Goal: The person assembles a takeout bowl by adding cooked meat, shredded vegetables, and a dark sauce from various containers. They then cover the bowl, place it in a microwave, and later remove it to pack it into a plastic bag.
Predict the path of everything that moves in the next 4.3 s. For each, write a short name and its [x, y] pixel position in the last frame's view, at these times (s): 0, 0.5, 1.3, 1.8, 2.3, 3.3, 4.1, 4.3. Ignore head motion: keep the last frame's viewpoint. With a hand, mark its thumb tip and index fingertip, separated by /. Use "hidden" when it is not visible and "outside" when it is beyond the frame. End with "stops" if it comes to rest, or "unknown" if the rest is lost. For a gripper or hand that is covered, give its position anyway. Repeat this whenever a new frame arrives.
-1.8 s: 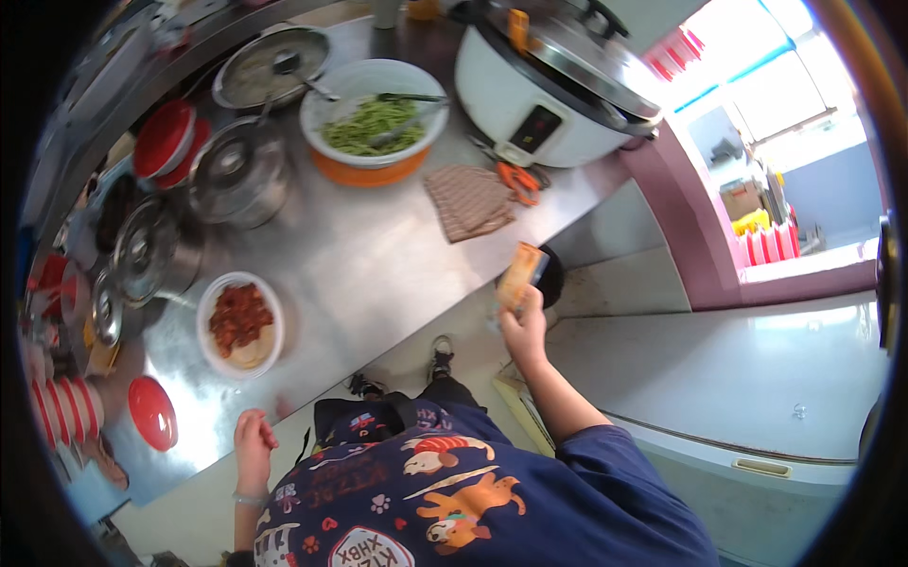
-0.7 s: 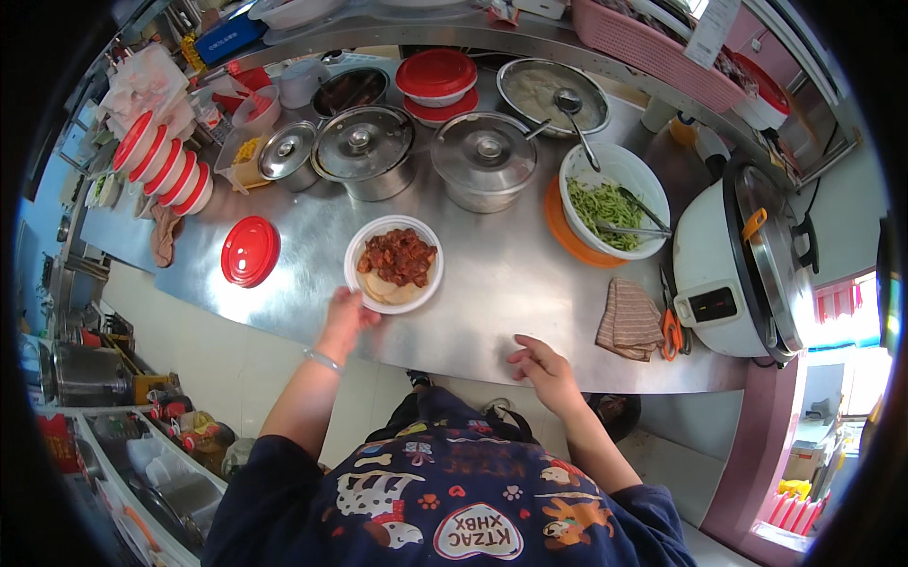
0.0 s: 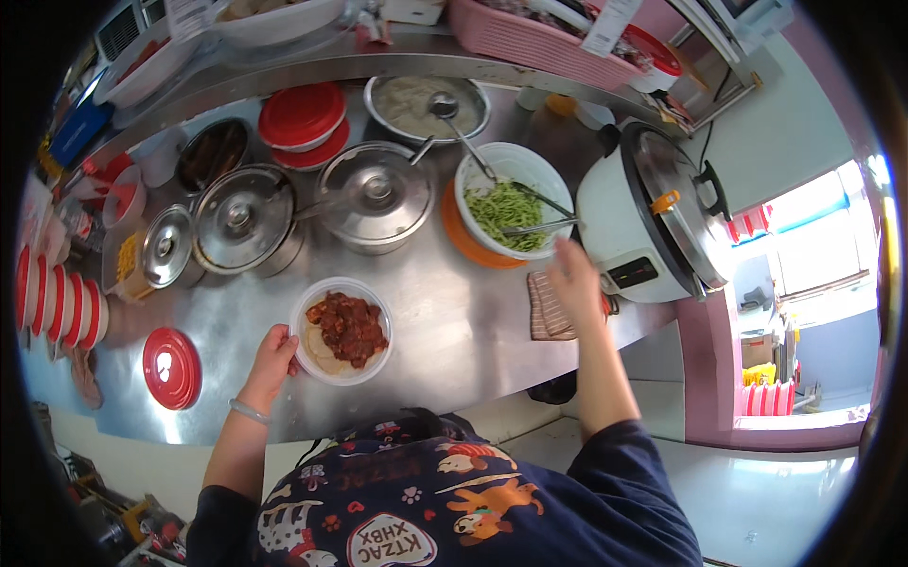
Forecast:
white takeout bowl of meat: [340, 330] [431, 317] [430, 308] [431, 307] stops
metal tongs: [539, 227] [517, 229] [535, 221] [557, 223] [562, 234] [559, 243] stops
pale round food slices: [321, 353] [409, 299] [417, 284] [418, 282] [428, 278] [426, 278] hidden hidden
left hand: [296, 335]/[300, 335] [383, 317]/[381, 302] [383, 290]/[385, 279] [382, 289]/[383, 280] [400, 291]/[410, 273] [410, 276]/[412, 272] [436, 277]/[432, 276] [421, 278]/[414, 278]
right hand: [547, 266]/[554, 240] [532, 238]/[541, 195] [544, 236]/[548, 220] [567, 235]/[568, 221] [573, 250]/[577, 233] [569, 259]/[572, 241] stops

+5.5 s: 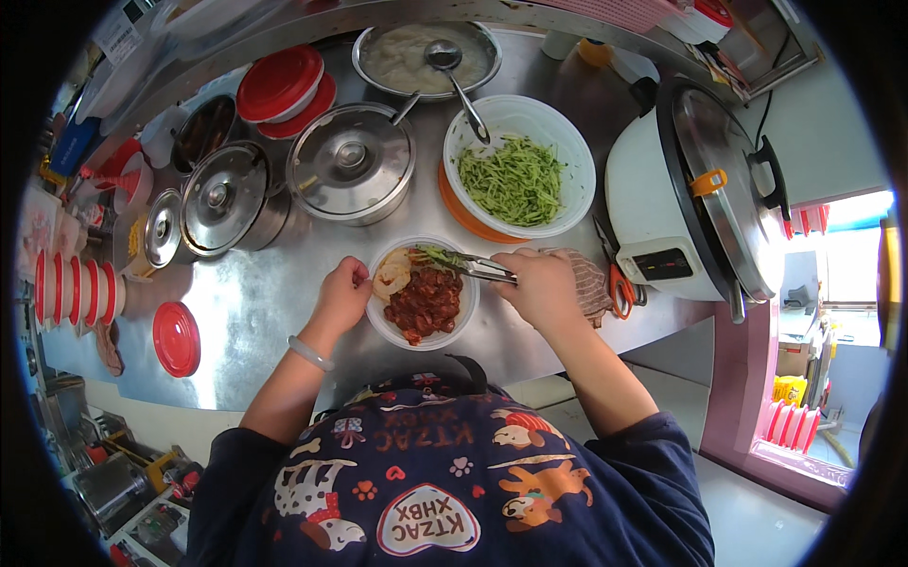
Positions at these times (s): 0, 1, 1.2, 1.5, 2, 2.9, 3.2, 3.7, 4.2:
white takeout bowl of meat: [421, 293] [421, 294] [421, 294] [421, 294] [421, 294] [421, 294] [421, 294] [397, 292] [377, 286]
metal tongs: [475, 265] [503, 239] [550, 196] [526, 203] [533, 209] [477, 265] [551, 208] [563, 208] [563, 208]
pale round food slices: [392, 275] [392, 275] [392, 275] [393, 276] [395, 277] [391, 274] [391, 274] [372, 270] [351, 265]
left hand: [369, 281]/[363, 274] [373, 269]/[376, 258] [414, 241]/[428, 227] [420, 248]/[427, 245] [391, 261]/[400, 253] [334, 317]/[341, 308] [356, 314]/[357, 298] [341, 288]/[345, 289] [245, 223]/[246, 203]
right hand: [497, 286]/[500, 264] [521, 263]/[527, 232] [559, 220]/[564, 196] [545, 226]/[549, 198] [548, 225]/[549, 207] [499, 280]/[499, 254] [556, 224]/[574, 195] [506, 236]/[512, 211] [390, 157]/[391, 127]

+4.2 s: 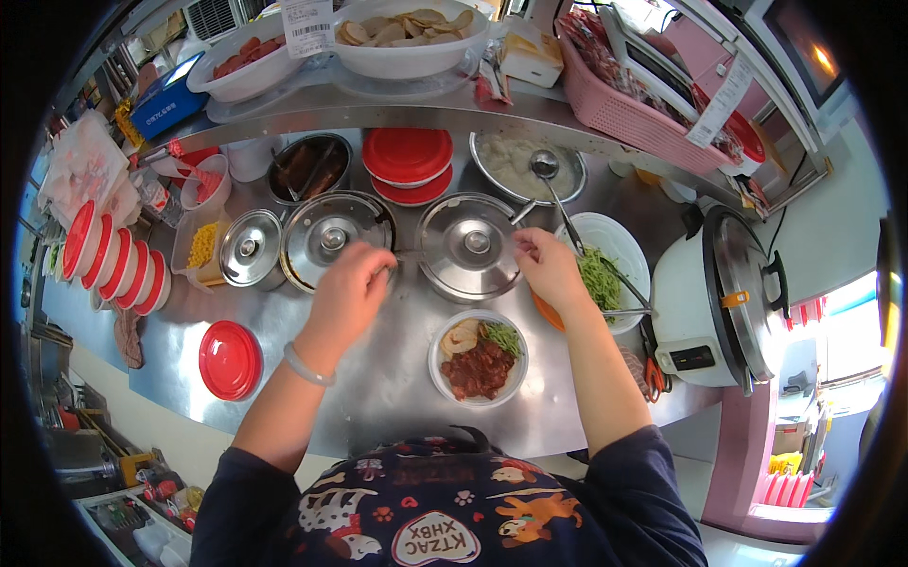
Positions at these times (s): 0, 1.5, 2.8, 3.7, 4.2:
steel pot lid with knob: [474, 244] [458, 189] [451, 189] stops
metal serving spoon: [522, 214] [495, 238] [501, 233] [495, 244] [497, 259]
left hand: [379, 278]/[386, 260] [456, 172]/[460, 169] [336, 253]/[340, 236] [344, 249]/[356, 236] [412, 361]/[412, 352]
right hand: [517, 254]/[519, 228] [502, 182]/[489, 173] [557, 274]/[556, 258] [541, 232]/[539, 222] [525, 267]/[521, 261]

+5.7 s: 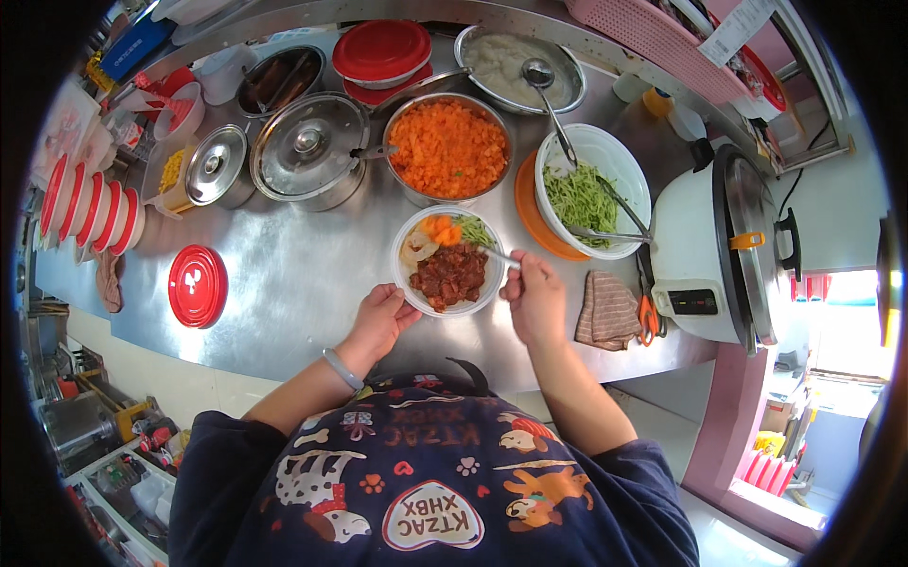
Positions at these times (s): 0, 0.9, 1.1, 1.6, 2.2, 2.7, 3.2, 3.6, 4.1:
white takeout bowl of meat: [447, 261] [446, 260] [447, 260] [449, 261] [449, 261] [449, 262] [447, 263] [447, 263] [533, 318]
metal serving spoon: [482, 248] [491, 288] [481, 296] [444, 313] [447, 311] [450, 309] [473, 174] stops
pale round food slices: [416, 248] [419, 241] [418, 241] [420, 243] [420, 243] [421, 244] [419, 246] [418, 248] [497, 304]
left hand: [399, 288]/[407, 287] [392, 283]/[386, 274] [397, 280]/[399, 275] [399, 285]/[403, 284] [399, 286]/[403, 284] [399, 286]/[404, 287] [397, 282]/[402, 279] [404, 284]/[408, 273] [481, 306]/[501, 273]
right hand: [528, 254]/[512, 253] [532, 303]/[517, 297] [522, 306]/[506, 301] [463, 336]/[458, 322] [470, 331]/[465, 321] [469, 328]/[461, 319] [505, 193]/[500, 188] [501, 280]/[494, 273] [597, 336]/[586, 324]

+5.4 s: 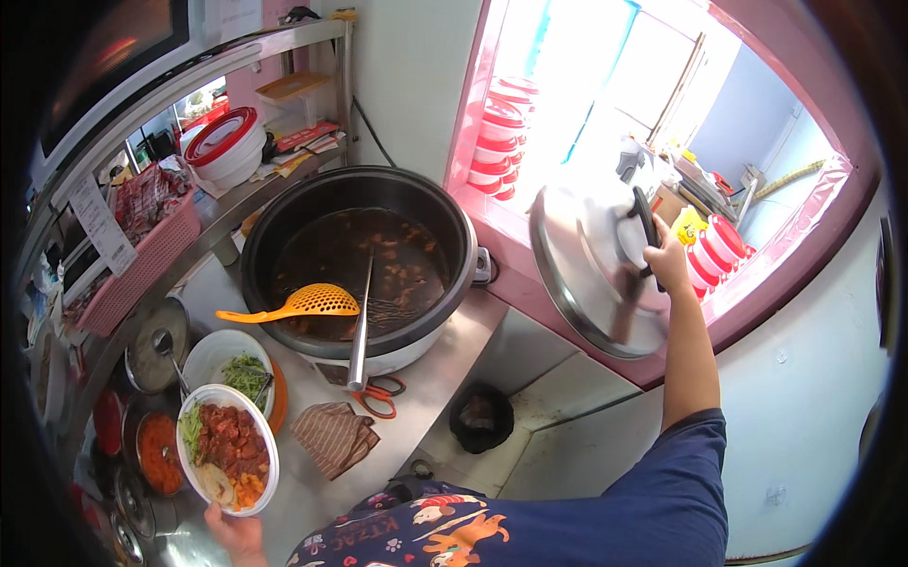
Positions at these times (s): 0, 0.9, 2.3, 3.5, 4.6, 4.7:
white takeout bowl of meat: [227, 449] [253, 454] [255, 453] [268, 457] stops
large cooker lid with black handle: [603, 266] [506, 365] stops
long steel ladle: [363, 319] [363, 319] [427, 239] [437, 216] [425, 237] [424, 237]
pale round food slices: [214, 483] [238, 485] [243, 488] [255, 492] stops
left hand: [211, 504]/[213, 470] [236, 508]/[238, 470] [244, 510]/[242, 474] [254, 513]/[249, 479] stops
right hand: [650, 246]/[655, 213] [388, 386]/[363, 357] [462, 279]/[449, 270] [465, 198]/[462, 204] [439, 241]/[437, 235] [439, 242]/[437, 236]

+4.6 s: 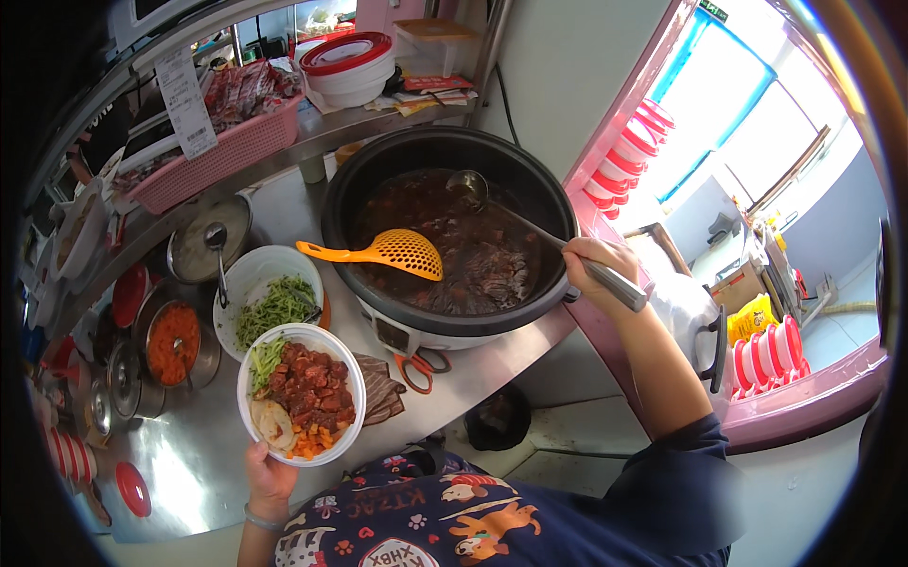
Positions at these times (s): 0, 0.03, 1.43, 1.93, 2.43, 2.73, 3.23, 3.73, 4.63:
white takeout bowl of meat: [301, 394] [300, 395] [327, 383] [330, 373] [311, 369] [306, 369] [310, 366] [304, 373] [273, 364]
long steel ladle: [543, 234] [542, 235] [576, 266] [581, 291] [537, 368] [512, 385] [470, 396] [428, 384] [479, 435]
pale round food slices: [271, 422] [270, 423] [293, 400] [300, 388] [285, 388] [281, 387] [277, 384] [283, 392] [255, 391]
left hand: [261, 443]/[269, 405] [260, 444]/[269, 405] [278, 418]/[290, 375] [285, 405]/[292, 362] [273, 406]/[270, 366] [270, 406]/[269, 368] [274, 402]/[272, 364] [270, 411]/[265, 370] [248, 412]/[236, 375]
right hand: [568, 250]/[569, 243] [568, 250]/[570, 244] [677, 256]/[662, 260] [801, 322]/[775, 324] [769, 379]/[739, 386] [751, 433]/[719, 420] [694, 482]/[667, 449] [615, 505]/[597, 460] outside/[626, 539]

